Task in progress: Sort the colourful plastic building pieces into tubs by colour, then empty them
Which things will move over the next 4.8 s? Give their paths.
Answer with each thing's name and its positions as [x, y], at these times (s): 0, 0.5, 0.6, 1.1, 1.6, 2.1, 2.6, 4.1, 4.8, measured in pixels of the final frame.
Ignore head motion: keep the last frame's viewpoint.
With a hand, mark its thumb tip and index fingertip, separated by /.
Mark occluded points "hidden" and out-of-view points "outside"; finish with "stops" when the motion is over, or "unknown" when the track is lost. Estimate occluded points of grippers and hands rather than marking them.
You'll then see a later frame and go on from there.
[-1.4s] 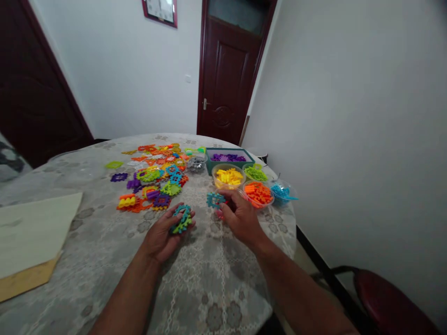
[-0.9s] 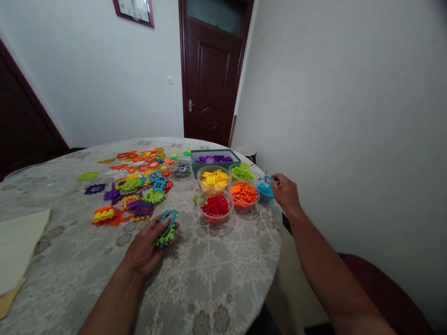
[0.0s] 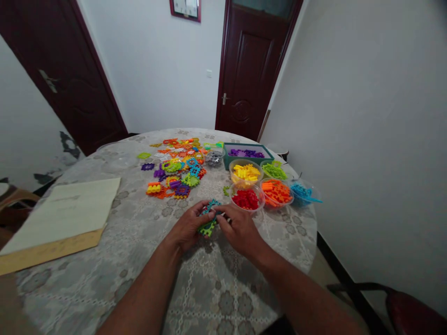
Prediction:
light blue toothed piece: [212, 207] [262, 191] [281, 183] [296, 178] hidden hidden hidden hidden hidden
lime green toothed piece: [208, 226] [205, 216] [207, 215] [209, 213] [210, 214] [210, 214] [213, 213] [268, 166] hidden
light blue square piece: hidden hidden hidden [204, 209] [204, 209] [205, 211] [206, 208] [210, 209] [213, 210]
left hand: [216, 213]/[215, 203] [208, 214]/[208, 198] [210, 213]/[207, 197] [211, 213]/[208, 199] [212, 213]/[209, 198] [212, 213]/[210, 199] [212, 210]/[211, 201] [212, 210]/[209, 201] [215, 210]/[213, 203]
right hand: [219, 217]/[212, 210] [269, 195]/[264, 189] [287, 187]/[282, 182] [303, 178]/[298, 176] [304, 179]/[297, 177] [299, 181]/[290, 172] [262, 203]/[253, 197] [274, 169]/[269, 166] [248, 199]/[240, 194]

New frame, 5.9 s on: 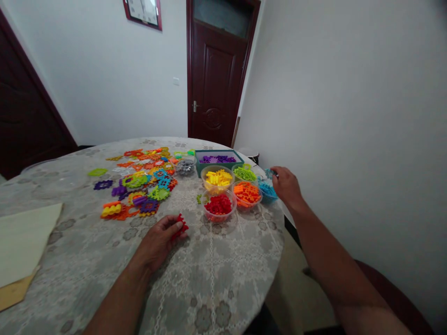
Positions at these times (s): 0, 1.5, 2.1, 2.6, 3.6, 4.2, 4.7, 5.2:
red toothed piece: [181, 226] [206, 215] hidden hidden hidden hidden hidden hidden
small green curved piece: [198, 198] [198, 198] [182, 216] [161, 239] [241, 162] hidden hidden hidden
left hand: [184, 225]/[180, 221] [162, 219]/[160, 216] [134, 221]/[131, 219] [137, 219]/[134, 218] [145, 219]/[140, 217] [144, 221]/[142, 218] [140, 225]/[135, 215] [152, 229]/[137, 214]
right hand: [273, 177]/[269, 171] [207, 216]/[203, 215] [186, 211]/[188, 199] [173, 238]/[168, 231] [243, 158]/[243, 158] [201, 185]/[196, 178] [163, 181]/[168, 179] [143, 175]/[152, 174]

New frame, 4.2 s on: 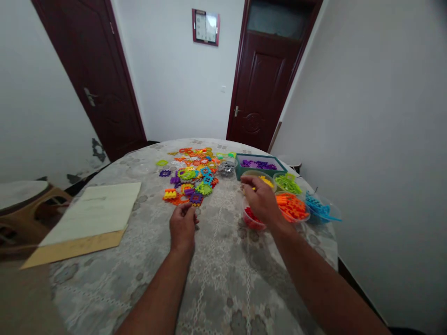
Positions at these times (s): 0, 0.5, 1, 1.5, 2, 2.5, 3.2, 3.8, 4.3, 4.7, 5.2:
bunch of mixed colour pieces: [200, 193] [200, 193] [199, 194] [195, 202] [205, 217] [208, 221] [207, 225] [207, 228] [203, 234] [206, 237] [207, 238]
left hand: [194, 207]/[192, 205] [190, 210]/[187, 200] [198, 216]/[188, 200] [198, 218]/[185, 203] [206, 222]/[193, 202] [202, 216]/[193, 198] [202, 209]/[200, 202] [208, 206]/[201, 200] [207, 205]/[201, 202] [205, 206]/[199, 204] [200, 204]/[194, 204]
right hand: [247, 186]/[241, 178] [208, 176]/[211, 174] [194, 168]/[199, 168] [193, 180]/[197, 181] [197, 197]/[197, 198] [210, 193]/[202, 191] [215, 220]/[215, 205] [211, 222]/[206, 207] [207, 227]/[198, 214] [214, 221]/[208, 210] [223, 216]/[217, 208]

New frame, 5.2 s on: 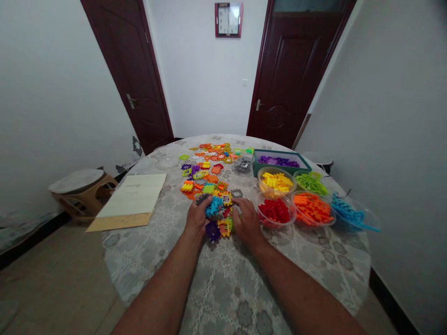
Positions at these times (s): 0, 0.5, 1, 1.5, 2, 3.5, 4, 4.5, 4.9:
bunch of mixed colour pieces: [219, 228] [211, 234] [223, 216] [241, 215] stops
blue toothed piece: [216, 205] [204, 198] [214, 202] [225, 205] [266, 191] hidden hidden hidden hidden
blue open frame piece: hidden hidden hidden [218, 214] [218, 210] [226, 215] [273, 203] [348, 205] [338, 206]
dark grey square piece: [202, 199] [190, 196] [203, 197] [211, 201] [212, 199] [215, 204] [218, 203] stops
left hand: [214, 196]/[209, 196] [202, 192]/[196, 192] [213, 196]/[209, 192] [224, 201]/[221, 199] [221, 200]/[219, 196] [227, 199]/[227, 201] [221, 196]/[224, 199] [218, 196]/[223, 198] [216, 195]/[224, 199]
right hand: [236, 210]/[230, 201] [208, 247]/[207, 229] [228, 218]/[222, 209] [234, 208]/[230, 205] [274, 197]/[268, 192] [227, 226]/[226, 209] [275, 215]/[275, 203] [360, 200]/[360, 196] [346, 210]/[335, 202]

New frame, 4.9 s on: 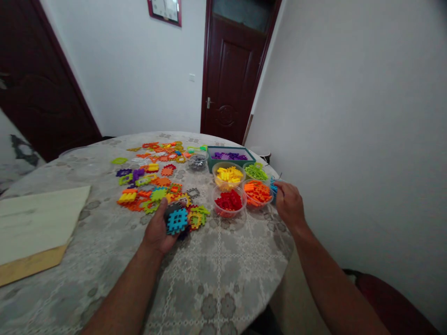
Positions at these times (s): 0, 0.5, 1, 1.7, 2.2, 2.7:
bright blue lattice piece: [177, 221] [178, 223] [177, 225] [213, 198] [288, 185] [285, 185]
right hand: [279, 190]/[272, 185] [187, 234]/[178, 225] [184, 235]/[180, 229] [224, 203]/[218, 197] [296, 184]/[293, 186] [298, 182]/[295, 184]

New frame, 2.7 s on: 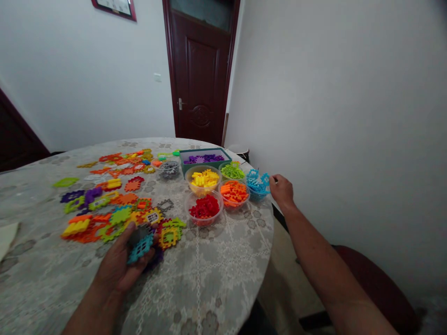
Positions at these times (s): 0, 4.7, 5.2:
right hand: [271, 178]/[270, 180] [266, 183]/[264, 182] [262, 185]/[258, 184]

